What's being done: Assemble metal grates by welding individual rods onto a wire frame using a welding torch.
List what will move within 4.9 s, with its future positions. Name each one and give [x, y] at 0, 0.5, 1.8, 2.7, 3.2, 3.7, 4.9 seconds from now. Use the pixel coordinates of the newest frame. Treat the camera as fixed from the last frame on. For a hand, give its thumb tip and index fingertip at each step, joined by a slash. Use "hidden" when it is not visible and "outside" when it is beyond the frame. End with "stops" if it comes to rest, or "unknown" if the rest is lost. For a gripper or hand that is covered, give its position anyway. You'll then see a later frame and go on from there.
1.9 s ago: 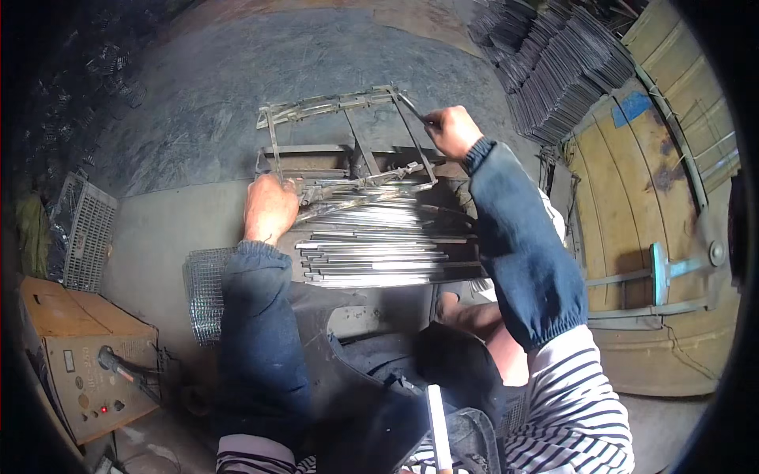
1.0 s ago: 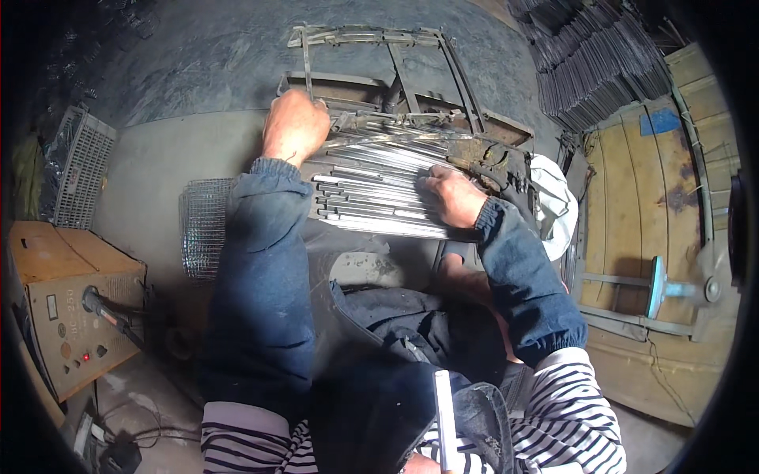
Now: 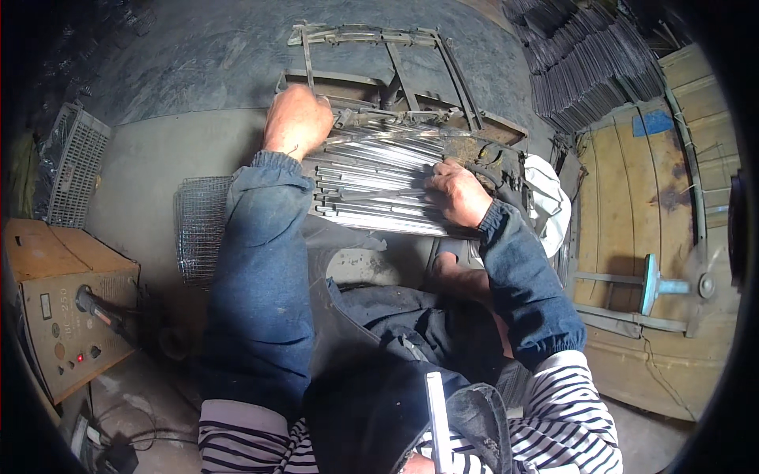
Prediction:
thin metal rod: [397, 190] [406, 184] [437, 80] [413, 37] stops
thin metal rod: hidden hidden hidden [410, 51] [397, 76] stops
right hand: [434, 200]/[427, 187] [434, 193]/[419, 178] [429, 74]/[434, 60] [427, 79]/[416, 46] [389, 74]/[391, 63] [386, 71]/[386, 58] [417, 214]/[409, 198]

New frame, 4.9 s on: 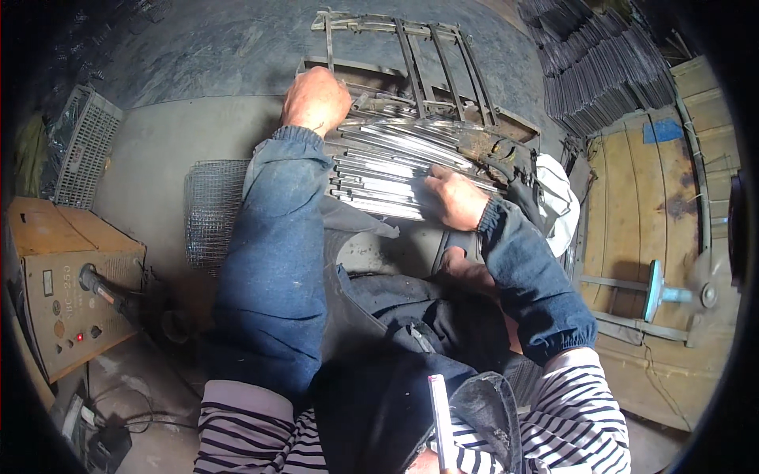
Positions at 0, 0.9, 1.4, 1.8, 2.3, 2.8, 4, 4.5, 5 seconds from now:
metal welding jig frame: [397, 71] [397, 68] [390, 60] [393, 62] [380, 65] [408, 76] [408, 76] [415, 68] [417, 77]
wire mesh panel: [219, 212] [219, 212] [219, 212] [219, 212] [219, 212] [244, 208] [413, 59] [414, 63] [416, 70]
thin metal rod: hidden [405, 179] [403, 68] [371, 69] [365, 64] [392, 64] hidden hidden hidden
left hand: [343, 84]/[325, 90] [341, 89]/[329, 95] [343, 90]/[332, 97] [348, 89]/[333, 96] [335, 79]/[322, 93] [245, 250]/[242, 261] [317, 48]/[311, 60] [325, 59]/[304, 69] [328, 68]/[305, 60]
right hand: [430, 203]/[422, 187] [446, 203]/[426, 182] [409, 80]/[400, 55] [358, 62]/[367, 56] [351, 65]/[360, 42] [517, 165]/[519, 143] [484, 113]/[497, 91] [480, 105]/[492, 86] [505, 125]/[514, 105]

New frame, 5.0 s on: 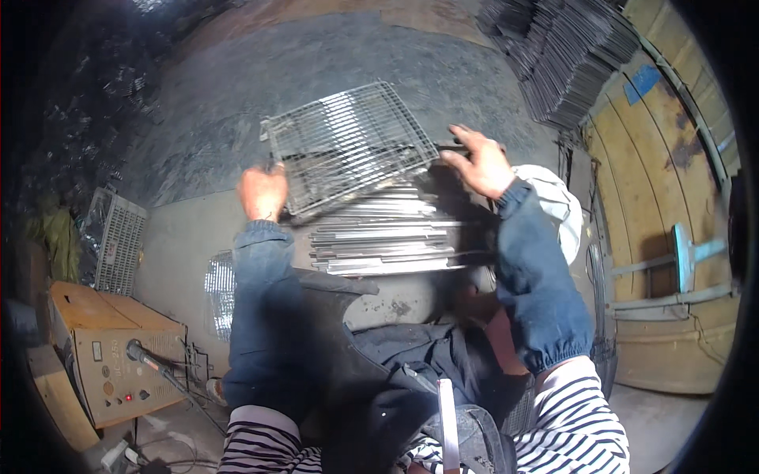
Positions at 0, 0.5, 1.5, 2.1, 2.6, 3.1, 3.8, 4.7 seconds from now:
wire mesh panel: [349, 143] [375, 144] [383, 149] [380, 151] [380, 152] [379, 153] [375, 155] [369, 153]
welding torch: hidden [482, 217] [474, 220] [474, 221] [456, 223] [453, 221] [439, 231] [430, 233]
left hand: [282, 165]/[265, 161] [403, 183]/[400, 153] [386, 175]/[389, 155] [386, 180]/[388, 154] [368, 179]/[370, 154] [370, 183]/[373, 159] [341, 194]/[339, 167] [345, 205]/[346, 178]
right hand: [448, 161]/[455, 136] [495, 233]/[497, 214] [477, 239]/[478, 224] [478, 241]/[479, 223] [459, 246]/[464, 221] [453, 241]/[457, 220] [444, 253]/[447, 225] [434, 253]/[437, 227]

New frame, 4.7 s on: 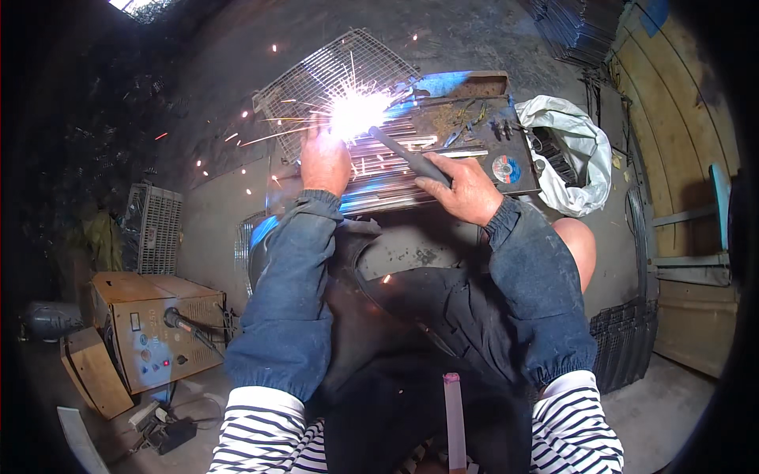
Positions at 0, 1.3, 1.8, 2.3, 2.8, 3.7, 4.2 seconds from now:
metal welding jig frame: [334, 102] [333, 101] [334, 102] [337, 91] [357, 86] stops
wire mesh panel: [336, 91] [335, 89] [336, 90] [332, 80] [355, 76] stops
welding torch: [417, 162] [400, 180] [401, 180] [477, 125] [465, 143] [459, 145] [444, 142]
left hand: [340, 149]/[338, 124] [331, 159]/[325, 133] [319, 162]/[313, 139] [381, 124]/[363, 97] [394, 128]/[383, 89] [394, 125]/[382, 98] [355, 121]/[354, 98]
right hand: [423, 183]/[426, 156] [405, 199]/[406, 177] [406, 198]/[408, 175] [482, 158]/[487, 133] [468, 166]/[476, 143] [462, 166]/[468, 146] [446, 162]/[456, 141]

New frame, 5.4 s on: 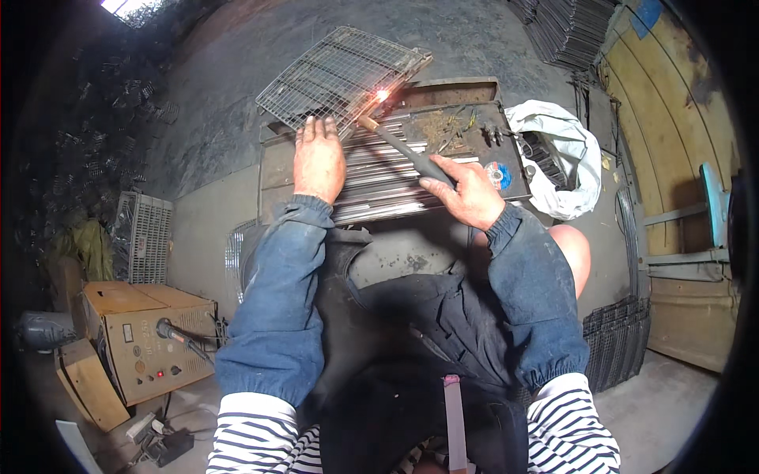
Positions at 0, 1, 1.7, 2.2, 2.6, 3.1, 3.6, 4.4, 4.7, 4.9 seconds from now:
metal welding jig frame: [343, 91] [341, 91] [335, 91] [338, 93] [335, 89] [324, 101] [328, 109] stops
wire mesh panel: [340, 83] [338, 83] [331, 84] [334, 85] [332, 82] [326, 97] [337, 84] [490, 178] [520, 182] [510, 137]
welding torch: [421, 162] [422, 160] [452, 162] [455, 165] [465, 154] [456, 152] [480, 160] hidden hidden hidden
left hand: [330, 146]/[327, 118] [343, 141]/[337, 120] [361, 135]/[359, 102] [363, 138]/[359, 127] [375, 123]/[367, 94] [277, 107]/[251, 111] [299, 108]/[281, 116] [385, 224]/[397, 221] [407, 231]/[426, 222] [403, 229]/[429, 223]
right hand: [426, 184]/[432, 159] [425, 179]/[429, 159] [454, 185]/[462, 160] [455, 185]/[463, 163] [467, 176]/[473, 152] [461, 173]/[464, 144] [486, 175]/[488, 154] [506, 119]/[526, 84] [522, 170]/[528, 140] [442, 229]/[479, 166]

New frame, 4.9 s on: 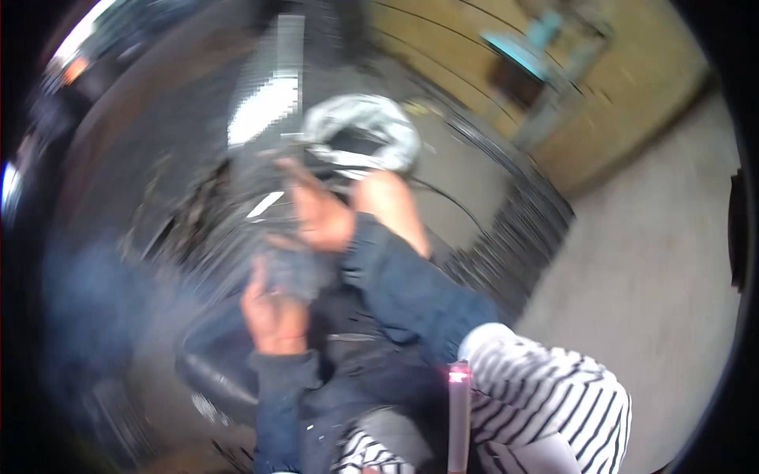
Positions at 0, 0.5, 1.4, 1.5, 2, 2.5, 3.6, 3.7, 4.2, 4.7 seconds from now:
metal welding jig frame: [184, 219] [184, 219] [179, 220] [186, 208] [179, 210] stops
wire mesh panel: [270, 148] [448, 152] hidden hidden hidden hidden hidden hidden hidden hidden
thin metal rod: hidden hidden hidden hidden hidden hidden hidden [231, 231] [207, 154] [191, 165]
left hand: [253, 257]/[267, 241] [279, 234]/[289, 227] [145, 269]/[143, 284] [155, 258]/[160, 272] [152, 255]/[156, 264] stops
right hand: [269, 237]/[264, 181] [450, 184]/[466, 136] [280, 202]/[264, 193] [260, 224]/[248, 220] [272, 229]/[248, 226] [262, 230]/[254, 225] [277, 212]/[259, 217] [269, 212]/[247, 216] [201, 151]/[198, 148] [197, 168]/[195, 160]

